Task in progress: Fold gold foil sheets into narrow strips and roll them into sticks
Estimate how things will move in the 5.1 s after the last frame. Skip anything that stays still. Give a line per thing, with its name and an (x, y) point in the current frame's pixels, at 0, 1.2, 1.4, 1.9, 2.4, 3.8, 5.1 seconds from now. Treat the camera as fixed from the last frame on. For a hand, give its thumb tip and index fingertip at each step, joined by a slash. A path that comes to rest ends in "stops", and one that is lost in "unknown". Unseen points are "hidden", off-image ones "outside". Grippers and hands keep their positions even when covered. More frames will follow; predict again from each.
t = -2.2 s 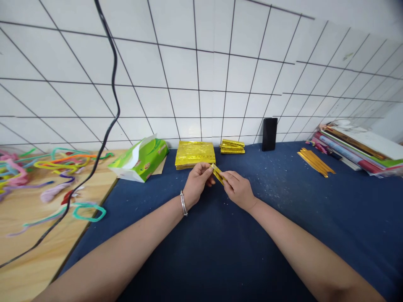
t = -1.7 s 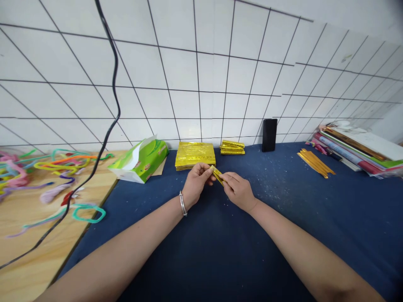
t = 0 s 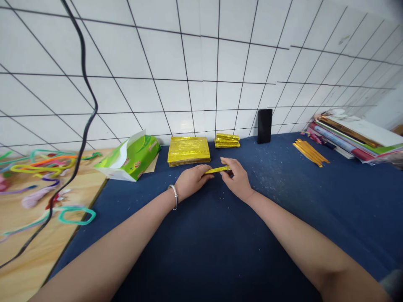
left hand: (213, 176)/(214, 173) (213, 176)/(208, 178) (213, 176)/(207, 178) (214, 176)/(214, 166) stops
right hand: (226, 172)/(221, 159) (228, 168)/(230, 165) (227, 168)/(229, 166) (224, 170)/(227, 168) (224, 169)/(226, 167) (224, 166)/(224, 168) (224, 167)/(222, 167)

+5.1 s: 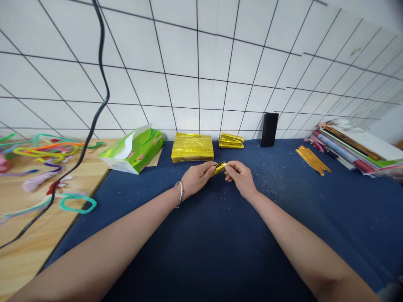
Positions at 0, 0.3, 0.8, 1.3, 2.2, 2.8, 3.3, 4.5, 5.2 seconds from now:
folded gold foil stick: (218, 169) (218, 170) (218, 171) (219, 171) (220, 171) (219, 173) (215, 185) (221, 185) (215, 182)
left hand: (214, 169)/(218, 165) (215, 169)/(218, 166) (215, 171)/(218, 166) (215, 173)/(218, 166) (216, 175)/(219, 171) (218, 175)/(218, 175) (220, 173)/(219, 171) (224, 174)/(225, 170) (221, 172)/(222, 168)

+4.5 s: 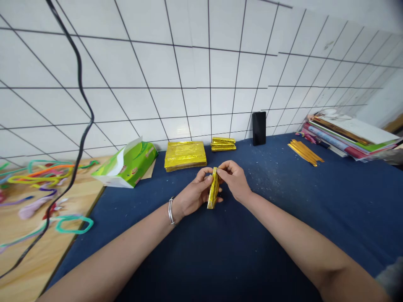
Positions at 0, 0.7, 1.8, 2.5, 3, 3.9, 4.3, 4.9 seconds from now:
folded gold foil stick: (213, 188) (207, 186) (212, 174) (209, 177) (212, 177) (211, 177) (212, 176) (209, 175)
left hand: (213, 177)/(216, 173) (211, 175)/(212, 171) (214, 177)/(213, 174) (213, 183)/(214, 174) (209, 180)/(212, 175) (208, 179)/(207, 181) (210, 181)/(209, 182) (205, 180)/(209, 174)
right hand: (219, 170)/(221, 171) (220, 169)/(219, 171) (219, 172)/(219, 172) (219, 173)/(219, 174) (216, 177)/(217, 177) (214, 180)/(214, 180) (215, 179)/(215, 180) (216, 175)/(216, 174)

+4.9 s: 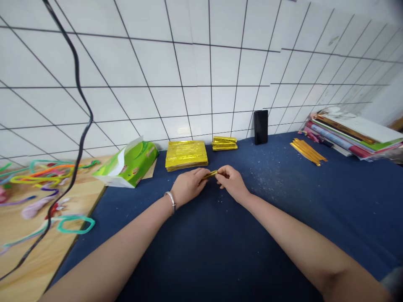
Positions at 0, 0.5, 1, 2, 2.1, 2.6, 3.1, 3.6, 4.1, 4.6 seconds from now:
folded gold foil stick: (210, 174) (210, 179) (210, 180) (202, 178) (202, 178) (199, 179) (200, 179) (201, 179) (200, 188) (199, 193)
left hand: (207, 180)/(211, 174) (208, 183)/(211, 178) (209, 181)/(211, 180) (193, 181)/(194, 177) (192, 182)/(194, 176) (192, 181)/(194, 176) (192, 183)/(194, 176) (192, 183)/(193, 178) (190, 188)/(191, 183) (190, 192)/(191, 186)
right hand: (218, 175)/(218, 174) (215, 180)/(213, 178) (215, 180)/(214, 180) (217, 179)/(214, 177) (215, 181)/(212, 177) (213, 180)/(210, 178) (214, 181)/(212, 179) (214, 182)/(210, 181) (210, 190)/(213, 190) (208, 193)/(210, 194)

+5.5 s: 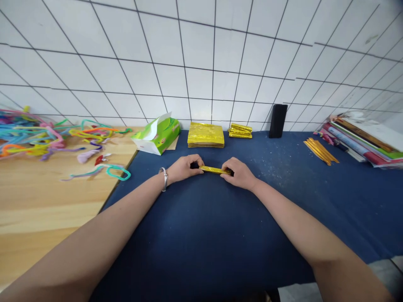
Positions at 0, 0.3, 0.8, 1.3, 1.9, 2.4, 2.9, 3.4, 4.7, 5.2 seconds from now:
folded gold foil stick: (213, 169) (212, 168) (213, 168) (212, 171) (213, 164) (216, 167) (215, 166) (229, 152) (241, 126) (241, 126)
left hand: (203, 172)/(202, 167) (203, 170)/(205, 165) (210, 173)/(212, 167) (211, 175)/(211, 172) (211, 170)/(211, 162) (213, 171)/(213, 165) (213, 169)/(212, 162) (211, 165)/(211, 157) (210, 165)/(212, 163) (210, 165)/(212, 163)
right hand: (224, 175)/(223, 171) (222, 173)/(220, 169) (221, 171)/(218, 163) (219, 173)/(215, 168) (227, 166)/(226, 159) (226, 170)/(222, 166) (226, 170)/(223, 166) (237, 160)/(236, 156) (219, 135)/(216, 133) (203, 139)/(205, 138)

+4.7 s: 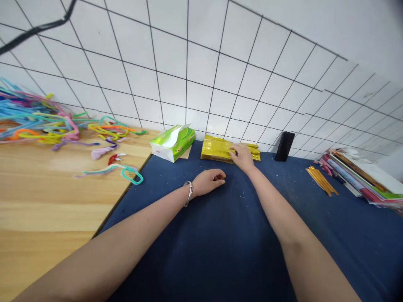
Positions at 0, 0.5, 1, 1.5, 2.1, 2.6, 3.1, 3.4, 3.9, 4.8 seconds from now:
gold foil sheet with tan paper back: (217, 147) (217, 147) (216, 145) (217, 146) (215, 145) (223, 137) (246, 170) (221, 186) (220, 192) (220, 184)
left hand: (224, 182)/(225, 180) (224, 182)/(225, 180) (223, 181)/(225, 180) (223, 181)/(224, 180) (223, 181)/(225, 180) (223, 181)/(225, 179) (210, 159)/(213, 159) (206, 158)/(209, 158) (215, 177)/(219, 176) (215, 186)/(217, 184)
right hand: (233, 153)/(230, 150) (215, 153)/(216, 153) (218, 151)/(218, 151) (218, 151)/(219, 152) (214, 154)/(215, 153) (225, 137)/(226, 137) (239, 159)/(240, 156) (230, 163)/(230, 160) (245, 209)/(231, 203) (241, 185)/(240, 187)

